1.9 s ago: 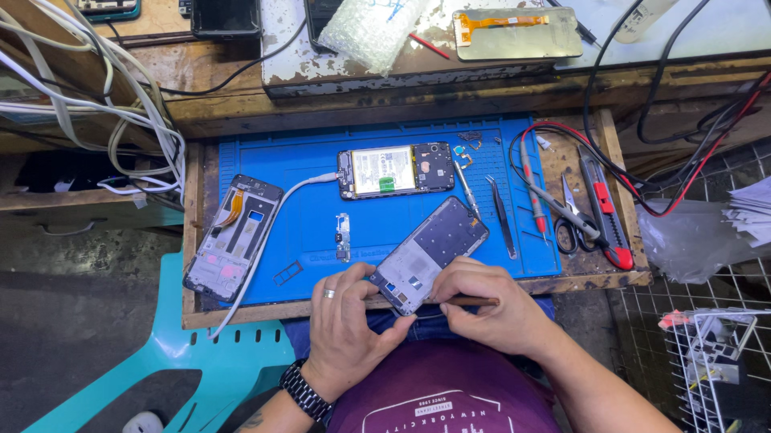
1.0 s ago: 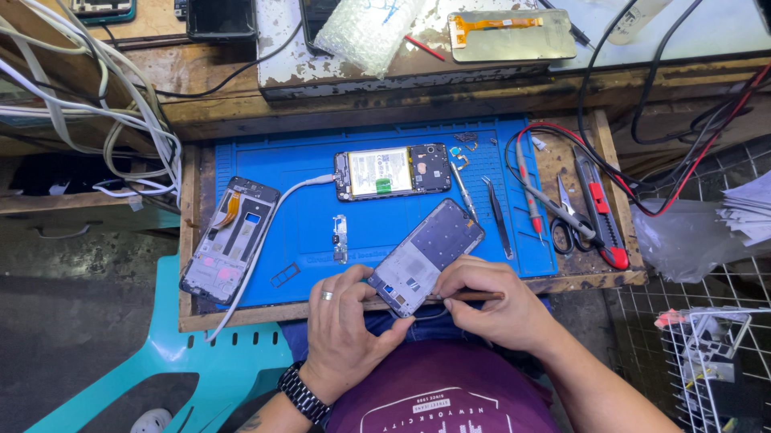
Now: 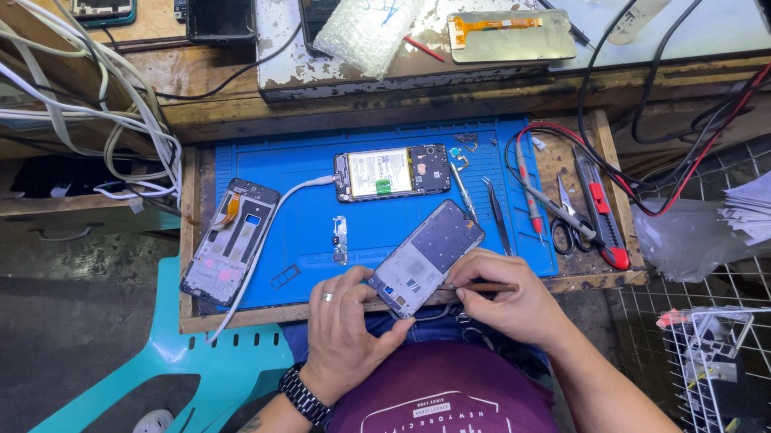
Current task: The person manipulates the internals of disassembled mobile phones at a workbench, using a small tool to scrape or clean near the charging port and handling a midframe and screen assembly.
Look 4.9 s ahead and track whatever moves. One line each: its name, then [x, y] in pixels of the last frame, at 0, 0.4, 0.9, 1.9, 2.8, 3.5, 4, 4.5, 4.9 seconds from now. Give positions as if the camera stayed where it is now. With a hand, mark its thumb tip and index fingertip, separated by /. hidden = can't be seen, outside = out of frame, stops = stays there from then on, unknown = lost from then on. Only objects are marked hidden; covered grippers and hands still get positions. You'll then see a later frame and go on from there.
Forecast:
thin brown-handled scraper tool: [481, 287] [493, 279] [482, 263] [486, 281] [482, 308] [482, 307] [478, 300] stops
left hand: [409, 322]/[371, 292] [410, 323]/[374, 292] [418, 336]/[393, 292] [462, 321]/[453, 295] [459, 315]/[450, 290] stops
right hand: [465, 295]/[458, 287] [473, 286]/[471, 281] [464, 257]/[458, 241] [491, 300]/[486, 282] [489, 336]/[483, 314] [489, 334]/[482, 312] [484, 325]/[477, 301] stops

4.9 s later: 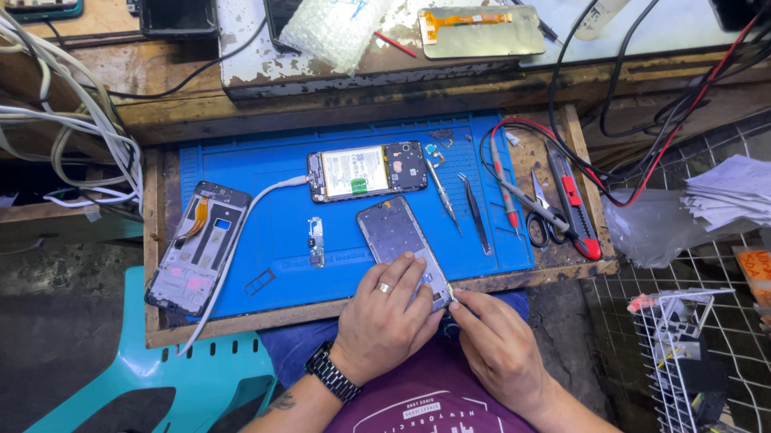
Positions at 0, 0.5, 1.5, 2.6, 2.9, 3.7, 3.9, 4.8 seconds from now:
thin brown-handled scraper tool: [454, 298] [454, 293] [454, 291] [463, 308] [462, 303] [461, 301] [457, 295] [445, 278]
right hand: [461, 326]/[454, 302] [461, 320]/[455, 297] [458, 310]/[458, 294] [450, 297]/[448, 278] [449, 292]/[447, 276] [445, 285]/[445, 270] [443, 283]/[443, 265] [434, 267]/[432, 249]

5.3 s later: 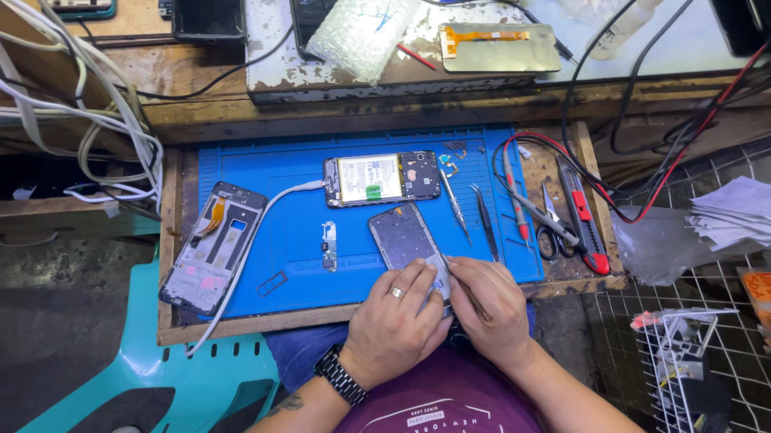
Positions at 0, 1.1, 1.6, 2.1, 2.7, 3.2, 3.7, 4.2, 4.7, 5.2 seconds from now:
thin brown-handled scraper tool: [466, 291] [460, 286] [463, 285] [457, 278] [459, 282] [460, 289] [464, 295] [459, 287] stops

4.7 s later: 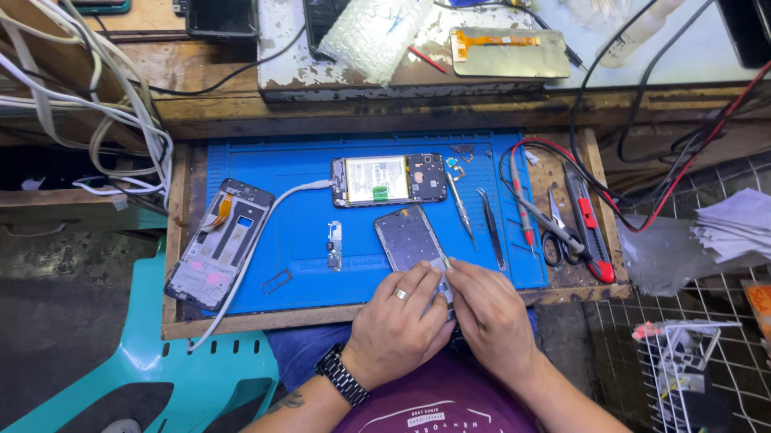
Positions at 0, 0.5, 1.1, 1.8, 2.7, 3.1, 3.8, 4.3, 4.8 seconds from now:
thin brown-handled scraper tool: [465, 298] [461, 294] [460, 288] [462, 288] [457, 271] [448, 254] [438, 238] [446, 229] [444, 229]
right hand: [456, 291]/[450, 269] [453, 287]/[448, 268] [449, 281]/[444, 262] [452, 280]/[447, 262] [448, 267]/[444, 250] [441, 250]/[435, 233] [432, 231]/[427, 216] [434, 222]/[429, 209] [432, 223]/[427, 210]

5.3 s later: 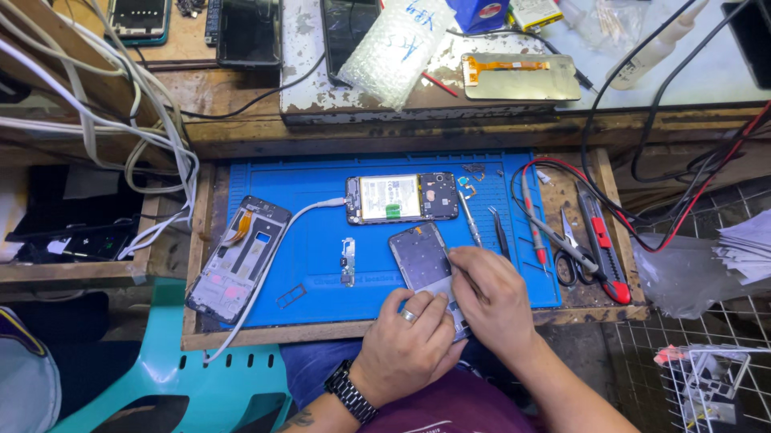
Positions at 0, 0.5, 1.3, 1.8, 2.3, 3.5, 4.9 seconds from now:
thin brown-handled scraper tool: [466, 277] [482, 302] [488, 316] [478, 299] [488, 318] [456, 256] [455, 256]
right hand: [457, 270]/[456, 256] [469, 295]/[468, 277] [480, 313]/[476, 294] [469, 296]/[464, 275] [478, 312]/[473, 291] [451, 256]/[448, 239] [447, 249]/[442, 234]

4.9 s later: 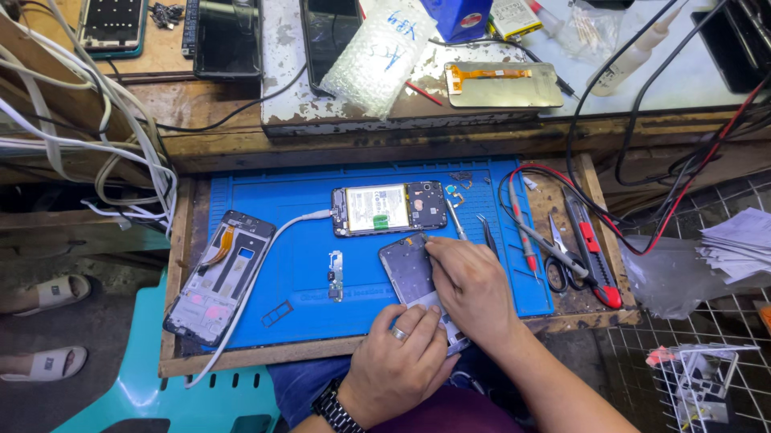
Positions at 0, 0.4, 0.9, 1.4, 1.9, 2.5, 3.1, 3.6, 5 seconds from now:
thin brown-handled scraper tool: [443, 268] [475, 315] [477, 321] [468, 317] [451, 278] [446, 267] [448, 269] [449, 272] [444, 267]
right hand: [436, 261]/[430, 246] [458, 303]/[459, 289] [459, 306]/[462, 293] [455, 306]/[457, 289] [441, 272]/[442, 259] [435, 262]/[436, 249] stops

